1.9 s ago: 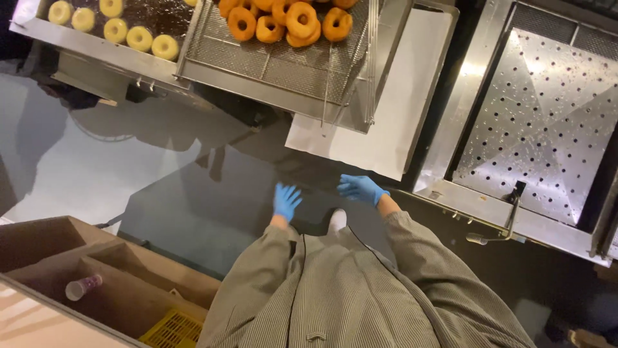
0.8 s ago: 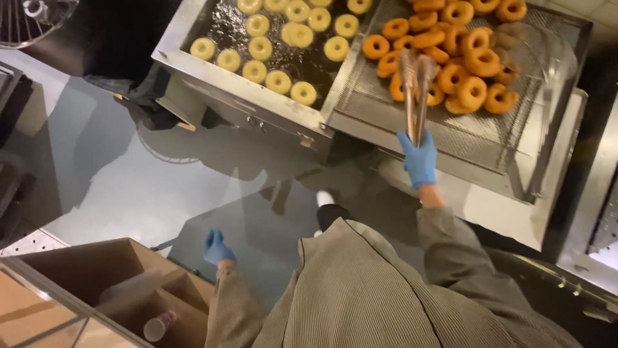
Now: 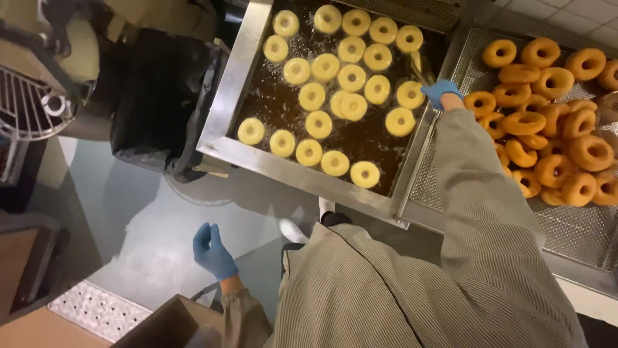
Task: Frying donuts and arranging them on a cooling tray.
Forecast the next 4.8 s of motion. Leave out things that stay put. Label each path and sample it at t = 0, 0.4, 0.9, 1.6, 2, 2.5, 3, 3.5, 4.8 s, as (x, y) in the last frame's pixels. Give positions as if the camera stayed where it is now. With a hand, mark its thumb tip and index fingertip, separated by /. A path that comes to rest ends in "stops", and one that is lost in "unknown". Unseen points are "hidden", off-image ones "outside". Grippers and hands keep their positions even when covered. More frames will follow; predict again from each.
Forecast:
metal tongs: (423, 73) (427, 71) (398, 80) (408, 111) (402, 139) (373, 100) (364, 118) (349, 106) (350, 80)
pale ring donut: (417, 64) (395, 90) stops
pale ring donut: (409, 39) (415, 58) (388, 69) stops
pale ring donut: (378, 57) (378, 57) (377, 68) (344, 106) stops
pale ring donut: (410, 95) (410, 95) (410, 95) (385, 117) (375, 148) stops
pale ring donut: (400, 122) (400, 122) (400, 122) (400, 122) (381, 145) (383, 148) (383, 148) (383, 148) hidden
pale ring donut: (377, 89) (377, 89) (377, 89) (377, 89) (377, 89) (342, 113) (361, 127) stops
pale ring donut: (352, 106) (352, 106) (352, 106) (352, 106) (352, 106) (352, 106) (334, 122) (341, 105) (382, 107)
pale ring donut: (351, 77) (351, 77) (351, 77) (351, 77) (351, 77) (351, 77) (351, 77) (351, 77) (329, 81)
left hand: (216, 225)/(208, 224) (196, 225)/(201, 227) (196, 218)/(197, 217) (187, 215)/(187, 221) (194, 211)/(194, 218) (189, 220)/(189, 234) (176, 228)/(176, 229) (175, 228)/(177, 229) (194, 219)/(196, 228)
right hand: (426, 91)/(440, 92) (434, 85)/(442, 84) (415, 97)/(423, 88) (411, 132)/(429, 127) (405, 159)/(421, 154) (382, 126)/(394, 115) (382, 139)/(388, 123) (366, 125)/(365, 108) (358, 101)/(372, 90)

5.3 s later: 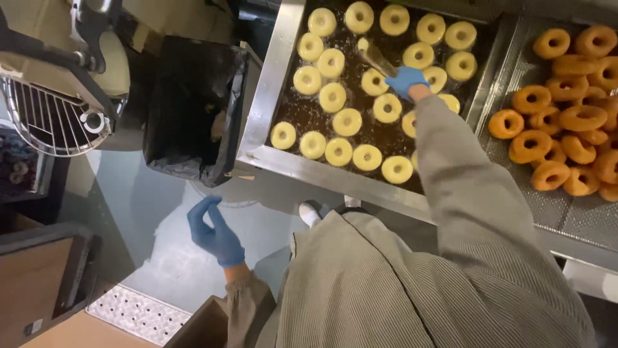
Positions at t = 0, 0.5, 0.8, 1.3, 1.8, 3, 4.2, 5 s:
metal tongs: (380, 61) (423, 47) (451, 59) (407, 35) (383, 31) (365, 85) (370, 105) (319, 124)
pale ring donut: (365, 48) (406, 62) (406, 62) (406, 62) (406, 62) hidden hidden hidden
pale ring donut: (394, 19) (413, 30) (419, 35) (407, 27) (384, 32) (384, 32) (384, 32) hidden
pale ring donut: (431, 29) (431, 29) (454, 36) (421, 37) (421, 37) (421, 37) (421, 37) hidden
pale ring donut: (359, 16) (359, 16) (359, 16) (359, 16) (382, 15) (370, 15) hidden hidden
pale ring donut: (331, 63) (331, 63) (331, 63) (331, 63) (331, 63) (341, 83) (336, 78) hidden
pale ring donut: (313, 145) (313, 145) (313, 145) (313, 145) (313, 145) (313, 145) (313, 145) (302, 136)
left hand: (213, 204)/(216, 200) (218, 208)/(221, 209) (220, 208)/(224, 207) (224, 215)/(225, 219) (217, 228)/(219, 227) (223, 215)/(234, 222) (205, 217)/(202, 209) (221, 194)/(220, 186)
right hand: (389, 81)/(397, 78) (428, 67)/(439, 61) (454, 79)/(467, 77) (414, 46)/(421, 35) (392, 41)/(404, 21) (372, 101)/(387, 89) (380, 122)/(389, 104) (344, 134)/(336, 111)

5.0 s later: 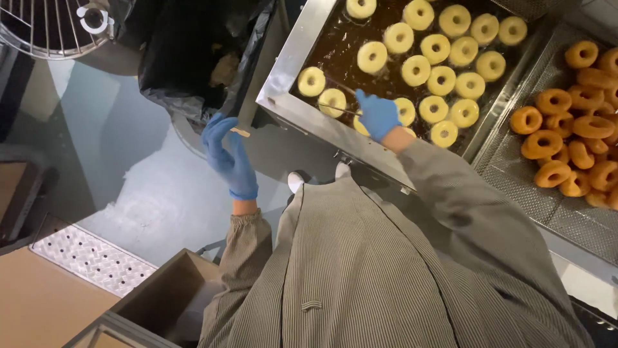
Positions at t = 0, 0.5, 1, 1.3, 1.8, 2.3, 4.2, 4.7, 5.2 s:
metal tongs: (341, 99) (350, 105) (359, 108) (344, 110) (356, 127) (383, 137) (434, 87) (466, 114) (516, 134)
pale ring donut: (332, 102) (274, 68) (274, 68) (274, 68) (274, 68) (274, 68) hidden hidden hidden
pale ring donut: (363, 124) (363, 124) (346, 111) (329, 106) (311, 82) (311, 82) hidden hidden hidden
pale ring donut: (405, 142) (405, 142) (405, 142) (405, 142) (334, 103) (327, 102) hidden hidden hidden
pale ring donut: hidden hidden (402, 136) (402, 136) (402, 136) (376, 131) (454, 25) (552, 59) (552, 59)
left hand: (234, 133)/(236, 124) (212, 152)/(217, 154) (221, 137)/(228, 150) (234, 123)/(240, 141) (232, 108)/(237, 116) (226, 120)/(236, 127) unknown
right hand: (362, 118)/(362, 92) (375, 119)/(371, 95) (375, 124)/(386, 109) (355, 126)/(368, 120) (368, 150)/(383, 149) (381, 155)/(400, 159) (399, 135)/(412, 139) (418, 151)/(434, 150) (444, 168)/(472, 168)

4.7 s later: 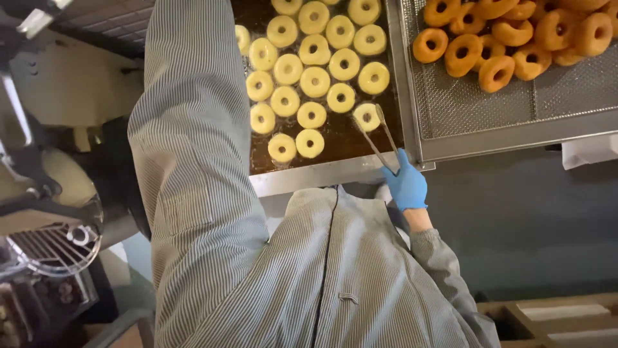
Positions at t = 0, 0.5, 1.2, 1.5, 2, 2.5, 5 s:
metal tongs: (380, 138) (424, 140) (488, 128) (488, 123) stops
perforated steel fryer lid: hidden hidden (232, 115) (245, 98) (235, 92) (230, 63) (230, 63)
white parchment paper sheet: (590, 151) (590, 151) (590, 151) (590, 151) hidden hidden outside
right hand: (383, 169)/(400, 153) (412, 174)/(439, 154) (489, 155)/(519, 147) (506, 219)/(533, 219) (501, 273)/(504, 275) (521, 298)/(516, 303) outside

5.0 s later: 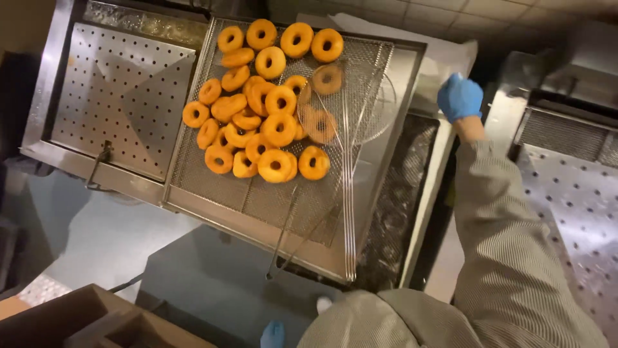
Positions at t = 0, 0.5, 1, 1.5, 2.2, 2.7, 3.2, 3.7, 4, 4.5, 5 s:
white parchment paper sheet: (439, 68) (301, 324) outside (302, 326) (298, 297) (325, 286) (311, 292) (325, 291) (324, 295) (311, 296) (260, 307)
dark baking tray: (396, 203) (396, 203) (396, 203) (396, 203) (396, 203) (396, 203) (396, 203) (396, 203) (403, 245) (389, 244) (332, 271)
left hand: (280, 320)/(279, 321) (276, 327)/(278, 319) (313, 318)/(309, 302) (296, 300)/(296, 290) (277, 279)/(277, 276) (286, 277)/(284, 268) (278, 277)/(269, 269) (310, 314)/(312, 299) (305, 305)/(286, 310) (304, 314)/(314, 316) (263, 338)/(271, 343)
right hand: (447, 83)/(450, 92) (383, 321)/(381, 326) outside (354, 279)/(354, 268) (361, 239)/(372, 232) (359, 202)/(365, 195) (348, 211)/(354, 200) (373, 159)/(378, 157) (373, 140)/(373, 134) (372, 145)/(376, 142) (359, 228)/(368, 225)

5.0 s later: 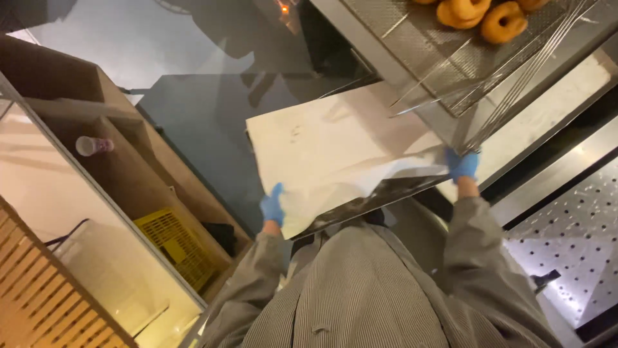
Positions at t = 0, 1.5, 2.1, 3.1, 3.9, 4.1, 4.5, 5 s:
white parchment paper sheet: (343, 150) (302, 65) (306, 77) (306, 70) (313, 74) (308, 71) (311, 69) (311, 65)
dark baking tray: (357, 174) (307, 73) (308, 83) (309, 76) (316, 81) (311, 78) (305, 76) (304, 75)
left hand: (282, 185)/(279, 196) (256, 148)/(250, 144) (253, 144)/(245, 143) (236, 124)/(243, 141) (237, 121)/(244, 140) (236, 122)/(242, 139) (236, 118)/(240, 135) (238, 116)/(243, 135)
right hand: (448, 149)/(452, 152) (393, 6)/(400, 7) (380, 46)/(381, 17) (338, 55)/(344, 27) (429, 33)/(435, 27) (418, 43)/(441, 12) (316, 134)/(319, 128) (316, 134)/(319, 130)

